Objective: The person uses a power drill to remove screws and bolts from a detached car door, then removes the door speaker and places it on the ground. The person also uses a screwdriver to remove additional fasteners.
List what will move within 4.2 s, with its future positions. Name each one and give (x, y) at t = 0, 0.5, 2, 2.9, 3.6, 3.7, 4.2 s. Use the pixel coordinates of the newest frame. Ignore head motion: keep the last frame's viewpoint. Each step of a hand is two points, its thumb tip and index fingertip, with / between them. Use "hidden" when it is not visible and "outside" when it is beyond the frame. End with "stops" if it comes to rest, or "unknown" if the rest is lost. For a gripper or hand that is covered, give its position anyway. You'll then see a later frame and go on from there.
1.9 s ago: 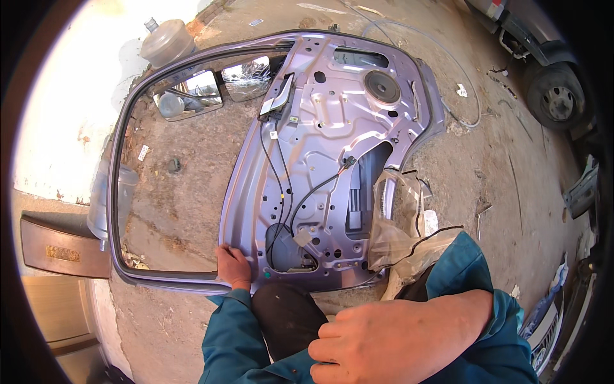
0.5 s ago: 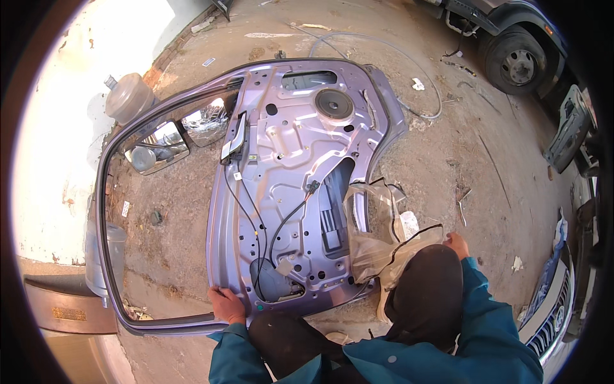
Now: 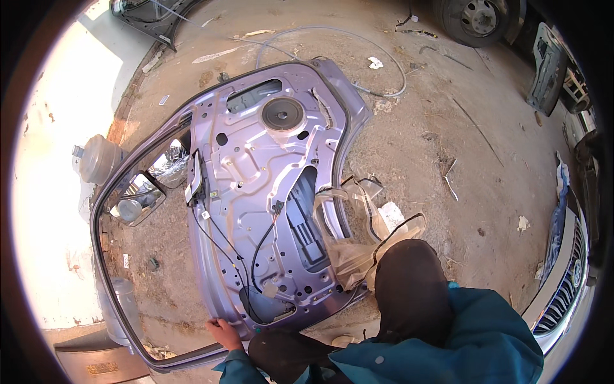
green cordless drill: hidden (450, 209) (305, 111) (298, 101) (300, 102) (300, 102) (314, 94)
left hand: (217, 319)/(215, 320) (240, 251)/(237, 252) (263, 218)/(262, 217) stops
right hand: (407, 275)/(412, 273) (433, 215)/(435, 219) (309, 125)/(319, 123) (311, 110)/(315, 105) (311, 112)/(315, 106) (312, 114)/(316, 107) (320, 111)/(321, 108)

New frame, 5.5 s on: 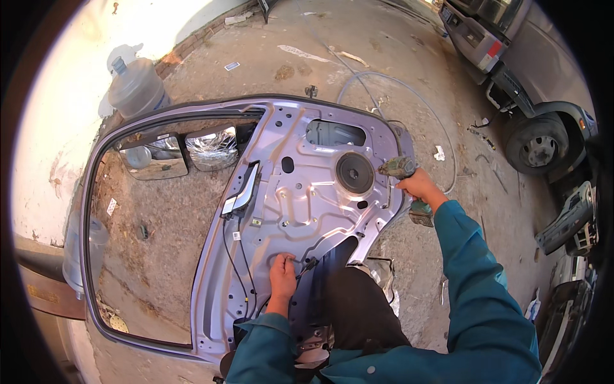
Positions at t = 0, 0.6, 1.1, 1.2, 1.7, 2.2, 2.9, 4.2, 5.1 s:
green cordless drill: (402, 170) (399, 172) (400, 171) (399, 171) (399, 171) (400, 171) (398, 161) (399, 202) (378, 153)
left hand: (289, 259)/(293, 258) (288, 259)/(292, 258) (288, 259)/(293, 258) (288, 259)/(292, 258) (288, 259)/(292, 259) (288, 259)/(292, 259) (287, 260)/(292, 259) (294, 254)/(299, 253) (290, 274)/(289, 266)
right hand: (396, 185)/(404, 187) (395, 186)/(402, 189) (397, 186)/(403, 188) (396, 186)/(402, 188) (395, 185)/(401, 188) (397, 187)/(402, 187) (400, 178)/(405, 177) (391, 214)/(395, 209) (371, 167)/(379, 173)

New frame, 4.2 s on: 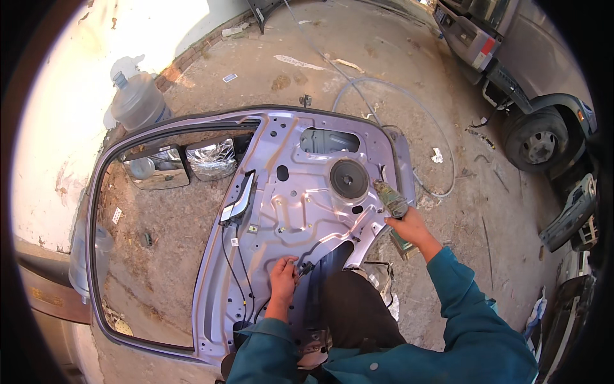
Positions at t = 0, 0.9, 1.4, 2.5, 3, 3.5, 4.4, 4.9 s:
green cordless drill: (395, 206) (367, 158) (363, 155) (366, 142) (377, 151) (320, 239) (310, 249) (310, 249)
left hand: (292, 259)/(296, 259) (288, 279)/(287, 272) (288, 278)/(286, 271) (289, 278)/(287, 270) (289, 277)/(289, 271) (271, 285)/(270, 282) (212, 351)/(213, 348) (213, 350)/(214, 348)
right hand: (386, 218)/(390, 213) (364, 173)/(373, 179) (363, 171)/(370, 173) (370, 160)/(376, 161) (375, 169)/(379, 169) (330, 247)/(327, 226) (366, 176)/(370, 175) (345, 160)/(344, 156)

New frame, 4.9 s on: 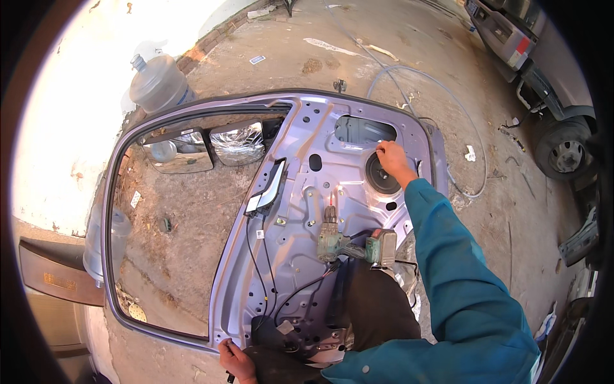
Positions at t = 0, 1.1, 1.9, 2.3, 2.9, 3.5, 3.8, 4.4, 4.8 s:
round black door speaker: (384, 174) (384, 174) (404, 180) (396, 303) (354, 363) outside outside (495, 323) hidden
round clear plastic speaker cover: hidden hidden (380, 174) (370, 308) (328, 381) outside (208, 383) (205, 372) (219, 376)
left hand: (228, 343)/(230, 341) (288, 299)/(298, 308) (286, 329)/(294, 339) (320, 330)/(334, 326) outside/(328, 374) outside outside/(189, 382) (205, 374)/(210, 374) outside
right hand: (378, 151)/(377, 148) (338, 252)/(336, 242) (416, 172)/(414, 170) (403, 275)/(386, 274) (373, 324)/(354, 322) (374, 375)/(358, 371) (412, 381)/(392, 378) (495, 326)/(490, 324) (428, 341)/(423, 343)

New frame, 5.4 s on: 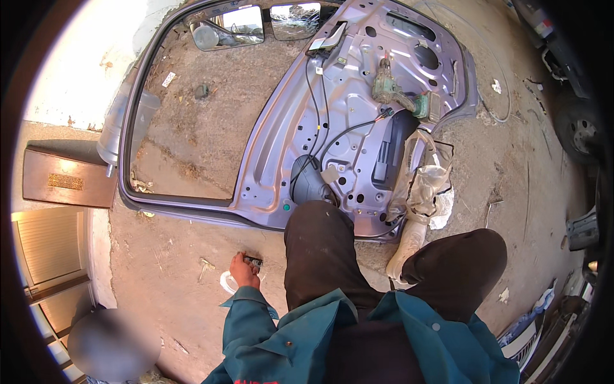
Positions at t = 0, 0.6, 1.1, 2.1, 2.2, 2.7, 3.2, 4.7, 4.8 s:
left hand: (239, 252)/(243, 252) (257, 183)/(257, 185) (258, 186)/(257, 187) (259, 186)/(257, 186) (259, 186)/(257, 187) (260, 187)/(257, 187) (260, 185)/(257, 186) (258, 181)/(258, 183) (257, 180)/(257, 182)
right hand: (474, 242)/(470, 243) (521, 350)/(508, 336) unknown

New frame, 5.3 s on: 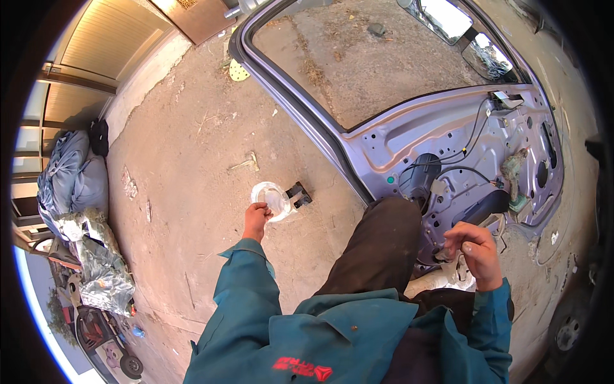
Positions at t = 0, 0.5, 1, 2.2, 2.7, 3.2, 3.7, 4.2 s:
left hand: (264, 208)/(266, 203) (268, 206)/(269, 201) (275, 206)/(279, 202) (328, 194)/(325, 192) (386, 155)/(384, 152) (396, 164)/(392, 158) (395, 158)/(395, 156) (391, 160)/(392, 148)
right hand: (465, 247)/(447, 237) (455, 236)/(440, 228) (443, 225)/(436, 227) (434, 251)/(438, 245) (504, 283)/(505, 278) (505, 278)/(505, 272) (506, 284)/(506, 278) (502, 307)/(501, 302)

